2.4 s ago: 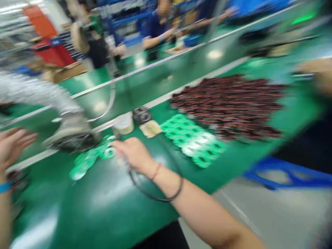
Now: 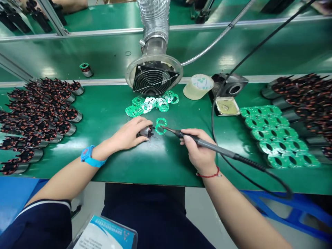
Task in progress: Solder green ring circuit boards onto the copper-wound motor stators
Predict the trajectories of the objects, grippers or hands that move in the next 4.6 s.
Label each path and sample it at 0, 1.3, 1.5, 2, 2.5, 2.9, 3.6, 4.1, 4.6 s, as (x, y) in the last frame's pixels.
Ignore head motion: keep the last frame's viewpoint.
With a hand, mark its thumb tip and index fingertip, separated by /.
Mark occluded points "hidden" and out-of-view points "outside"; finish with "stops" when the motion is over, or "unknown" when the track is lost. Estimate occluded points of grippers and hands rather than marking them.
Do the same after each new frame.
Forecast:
soldering iron: (200, 142) (202, 143) (204, 144) (186, 139) (184, 134) (167, 136) (172, 135) (161, 130) (166, 141)
green ring circuit board: (160, 129) (160, 129) (160, 129) (160, 129) (160, 129) (161, 129) (162, 129) (154, 126) (153, 131)
right hand: (182, 136)/(179, 133) (181, 138)/(178, 136) (183, 137)/(180, 135) (176, 134)/(170, 125) (168, 125)/(171, 115) (150, 139)/(155, 120) (158, 135)/(161, 118) (155, 130)/(150, 116) (157, 139)/(157, 124)

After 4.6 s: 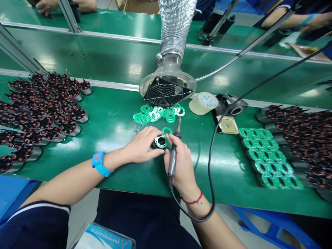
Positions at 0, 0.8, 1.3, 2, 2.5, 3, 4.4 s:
soldering iron: (174, 152) (179, 150) (174, 142) (174, 154) (202, 160) (201, 154) (169, 155)
left hand: (161, 149)/(163, 138) (163, 145)/(167, 136) (154, 144)/(154, 135) (155, 138)/(153, 140) (151, 137)/(151, 140) (151, 137)/(150, 140) (155, 139)/(156, 140)
right hand: (165, 149)/(166, 135) (167, 147)/(174, 133) (159, 142)/(165, 127) (162, 147)/(160, 135) (186, 150)/(179, 149) (183, 144)/(183, 136) (160, 149)/(157, 136)

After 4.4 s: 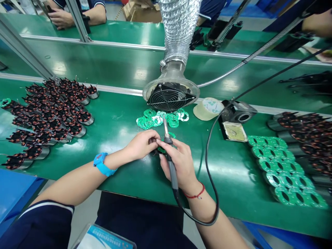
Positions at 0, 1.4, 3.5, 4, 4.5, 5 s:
soldering iron: (171, 160) (206, 166) hidden hidden (192, 146) (169, 149)
copper-wound motor stator: (158, 147) (162, 149) hidden hidden (165, 150) (163, 149)
right hand: (162, 154)/(158, 141) (187, 156)/(183, 151) unknown

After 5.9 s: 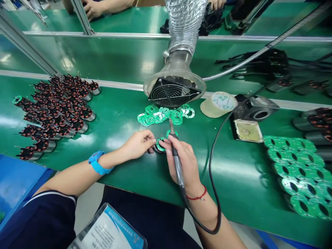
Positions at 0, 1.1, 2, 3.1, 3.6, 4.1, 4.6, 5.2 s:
soldering iron: (177, 160) (194, 160) (178, 153) (184, 152) (181, 151) (176, 152) (166, 148) (196, 151)
copper-wound motor stator: (160, 147) (163, 147) (161, 145) (172, 149) (169, 150) (160, 148) (156, 146) (162, 147)
green ring circuit board: (161, 144) (163, 144) (163, 143) (174, 149) (172, 150) (165, 148) (160, 144) (164, 144)
left hand: (156, 141)/(154, 143) (153, 140)/(151, 145) (162, 150)/(169, 137) (156, 146)/(173, 143) (157, 148)/(175, 143) (156, 150)/(167, 139) (152, 144)/(155, 132) (158, 151)/(167, 133)
right hand: (168, 150)/(168, 135) (178, 150)/(181, 136) (163, 149)/(172, 136) (170, 149)/(178, 134) (168, 148)/(174, 135) (165, 143)/(169, 133) (156, 144)/(159, 133) (183, 138)/(190, 127)

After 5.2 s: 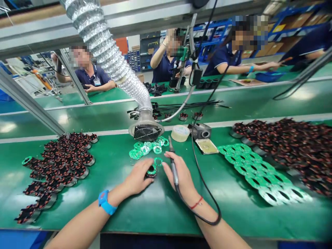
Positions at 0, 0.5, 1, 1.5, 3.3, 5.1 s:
soldering iron: (174, 169) (184, 153) (183, 153) (185, 149) (182, 150) (189, 156)
copper-wound motor stator: (151, 172) (118, 123) (123, 118) stops
green ring circuit board: (151, 169) (118, 121) (122, 115) stops
left hand: (152, 180)/(154, 161) (119, 127)/(115, 120) (143, 117)/(143, 114) (156, 121)/(157, 117) unknown
right hand: (163, 162)/(164, 152) (175, 148)/(175, 141) (177, 149)/(175, 140) (183, 147)/(178, 139) (176, 148)/(176, 140) (181, 145)/(176, 140)

